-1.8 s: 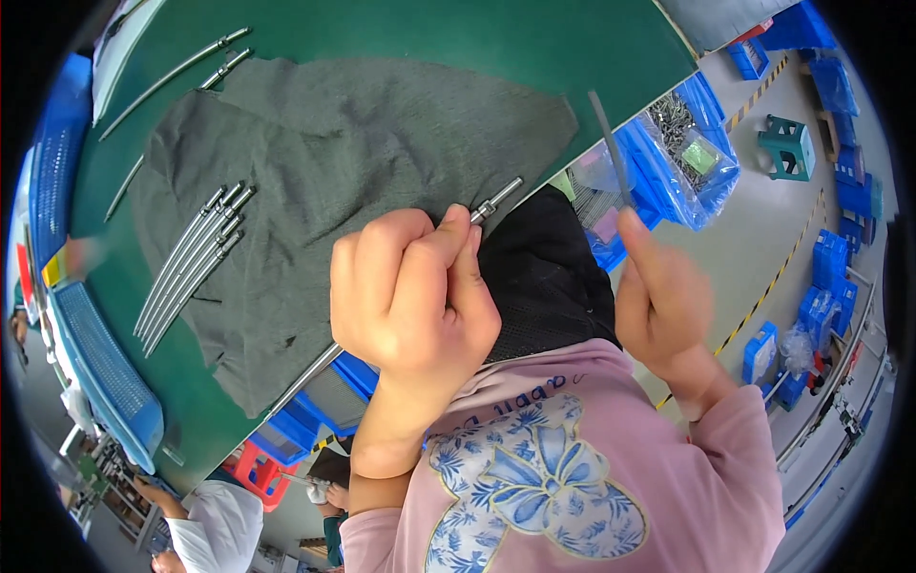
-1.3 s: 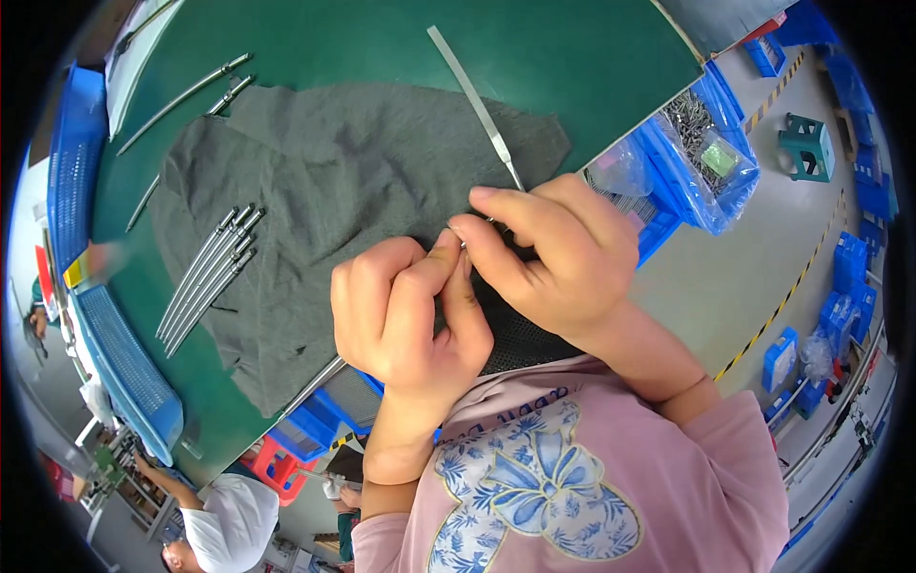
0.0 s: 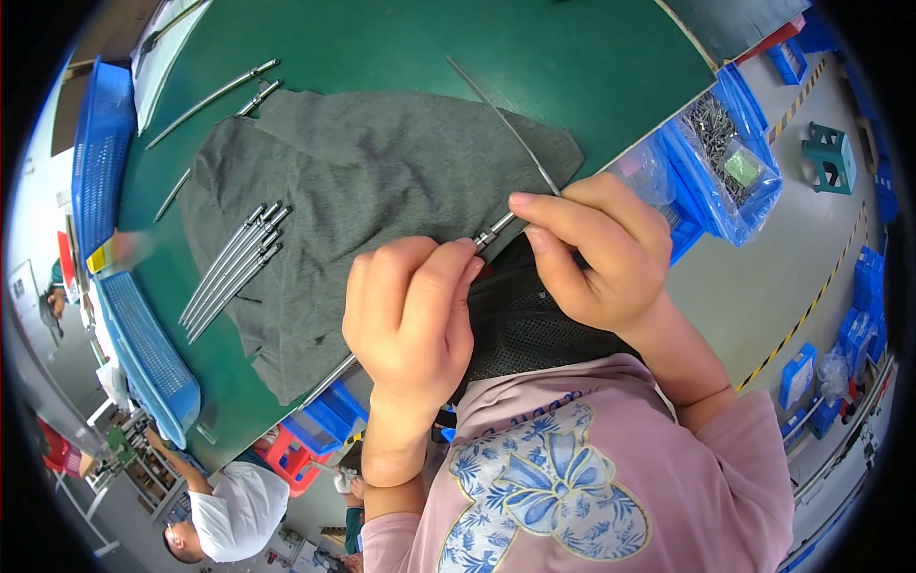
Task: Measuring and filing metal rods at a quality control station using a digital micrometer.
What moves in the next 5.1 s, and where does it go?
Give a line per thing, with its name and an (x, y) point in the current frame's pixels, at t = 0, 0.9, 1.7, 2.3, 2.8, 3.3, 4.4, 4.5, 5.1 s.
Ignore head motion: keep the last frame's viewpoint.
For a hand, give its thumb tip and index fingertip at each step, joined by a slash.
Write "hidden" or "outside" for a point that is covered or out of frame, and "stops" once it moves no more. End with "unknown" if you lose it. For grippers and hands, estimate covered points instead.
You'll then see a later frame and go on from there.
flat metal file: (532, 155) (623, 171) (529, 240) (518, 217) (515, 213) (515, 211) (532, 237) (542, 250) (508, 194)
left hand: (467, 259)/(461, 243) (469, 244)/(461, 229) (472, 240)/(467, 227) unknown
right hand: (540, 220)/(530, 200) (657, 246)/(637, 190) (588, 296)/(548, 252) (570, 276)/(529, 245) (557, 274)/(532, 246) (550, 276)/(527, 249) (566, 277)/(533, 254) (564, 271)/(532, 250) (557, 254)/(522, 238)

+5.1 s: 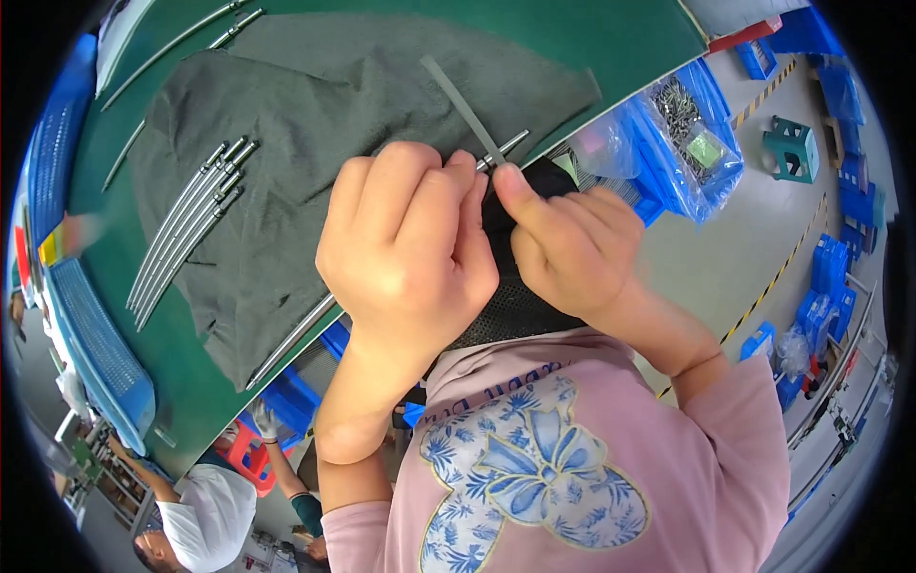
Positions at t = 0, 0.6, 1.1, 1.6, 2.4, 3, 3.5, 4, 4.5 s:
steel rod: (384, 252) (379, 256) (379, 260) (356, 257) (343, 238) (303, 314) (374, 219) (333, 215) (247, 341)
flat metal file: (494, 152) (553, 3) outside stops
dark grey cloth: (329, 155) (329, 155) (314, 166) (283, 165) (279, 170) (300, 162) stops
left hand: (461, 188)/(466, 175) (450, 187)/(453, 180) (455, 187)/(457, 175) (451, 185)/(451, 171) (460, 175)/(456, 162) (406, 218)/(409, 193) (474, 290)/(457, 256) (263, 242)/(306, 210) (332, 262)/(354, 245)
right hand: (544, 215)/(515, 193) (594, 91)/(579, 33) (496, 199)/(501, 172) (521, 173)/(501, 138) (505, 128)/(502, 112) (502, 104)/(496, 93) (525, 189)/(555, 177) outside outside

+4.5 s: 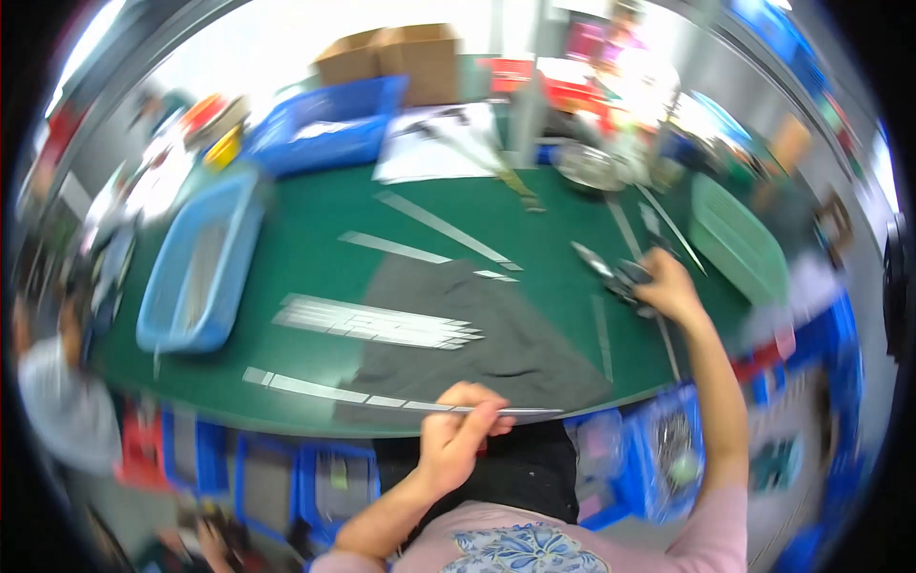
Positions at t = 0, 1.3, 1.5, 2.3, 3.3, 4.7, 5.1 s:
steel rod: (401, 404) (431, 431) (430, 432) (424, 437) stops
digital micrometer: (624, 281) (572, 397) (567, 402) (551, 410) (546, 417) (533, 424) (540, 424)
left hand: (490, 402)/(496, 404) (457, 435)/(472, 437) (459, 439)/(474, 441) (459, 446)/(469, 447) (450, 451)/(463, 451) stops
right hand: (640, 291)/(648, 272) (607, 333)/(548, 388) (600, 336)/(542, 391) (579, 348)/(529, 399) (588, 349)/(523, 410) (569, 367)/(512, 416) (577, 365)/(515, 414)

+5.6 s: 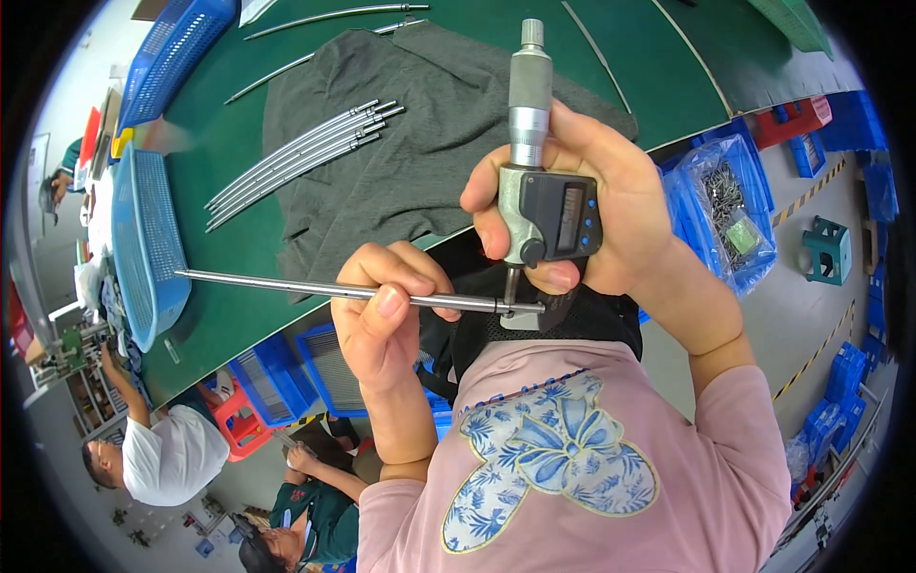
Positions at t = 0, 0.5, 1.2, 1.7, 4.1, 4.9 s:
steel rod: (359, 292) (361, 292) (363, 294) hidden (367, 302) (448, 261)
digital micrometer: (538, 201) (539, 200) (534, 207) (537, 208) (534, 218) (566, 58)
right hand: (555, 94)/(477, 192) (560, 88)/(481, 204) (557, 91)/(468, 215) (556, 103)/(484, 215) (557, 107)/(465, 225) (514, 65)/(496, 37)

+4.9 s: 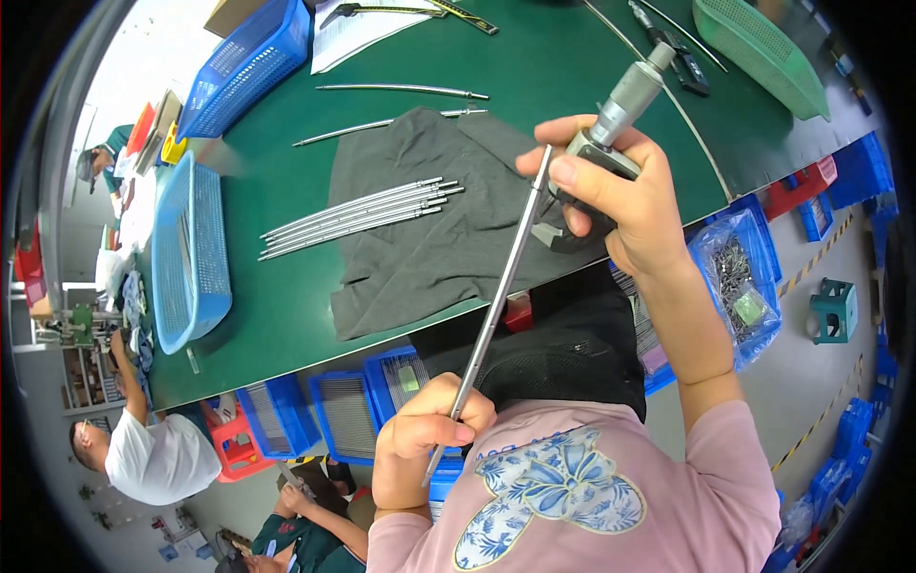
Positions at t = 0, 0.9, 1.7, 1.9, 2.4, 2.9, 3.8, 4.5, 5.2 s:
steel rod: (494, 315) (427, 319) (427, 332) (426, 332) (425, 330) (427, 330) (430, 330) (432, 333) (268, 70)
digital micrometer: (598, 160) (616, 294) (593, 276) (591, 278) (587, 281) (575, 282) (575, 283) (577, 286) (680, 231)
left hand: (462, 437)/(440, 432) (464, 324)/(473, 314) (480, 344)/(479, 334) stops
right hand: (560, 165)/(547, 137) (609, 286)/(573, 278) (618, 192)/(549, 265) (615, 193)/(544, 267) (611, 194)/(540, 275) (601, 198)/(531, 281) (605, 196)/(525, 284) (607, 198)/(531, 284) (713, 179)/(658, 198)

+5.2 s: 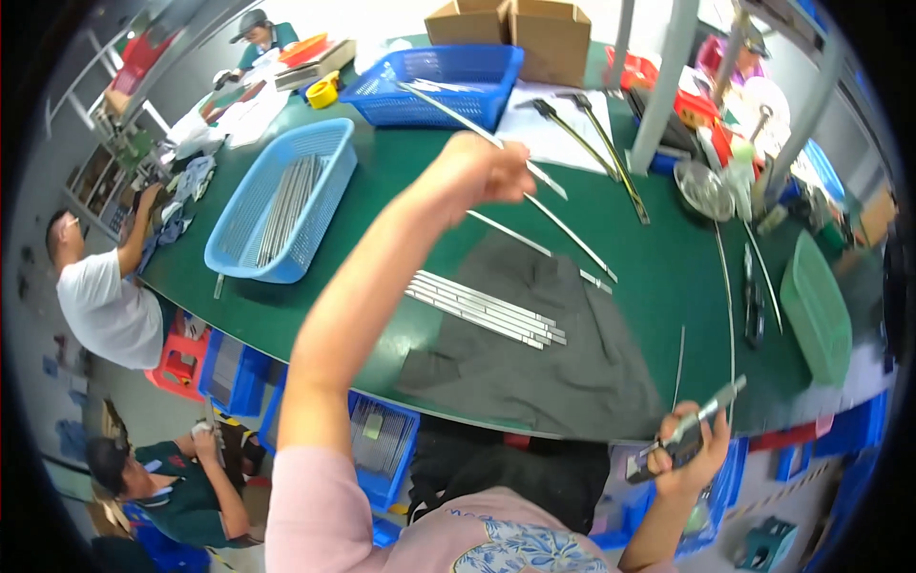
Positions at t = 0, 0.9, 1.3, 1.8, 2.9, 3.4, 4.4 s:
digital micrometer: (684, 437) (710, 421) (691, 445) (601, 421) (633, 442) (622, 451) (610, 448)
steel rod: (564, 228) (558, 228) (524, 172) (456, 351) (479, 410) (473, 414) (469, 417)
left hand: (522, 156)/(519, 167) (538, 217)/(541, 215) (539, 161)/(535, 159) (453, 349)/(459, 347) (527, 447)/(526, 429) (535, 458)/(530, 439) (522, 453)/(516, 436)
right hand: (726, 409)/(683, 408) (746, 408)/(717, 389) (710, 431)/(694, 405) (569, 434)/(584, 405) (685, 397)/(616, 416) (671, 402)/(596, 428) (660, 402)/(585, 431)

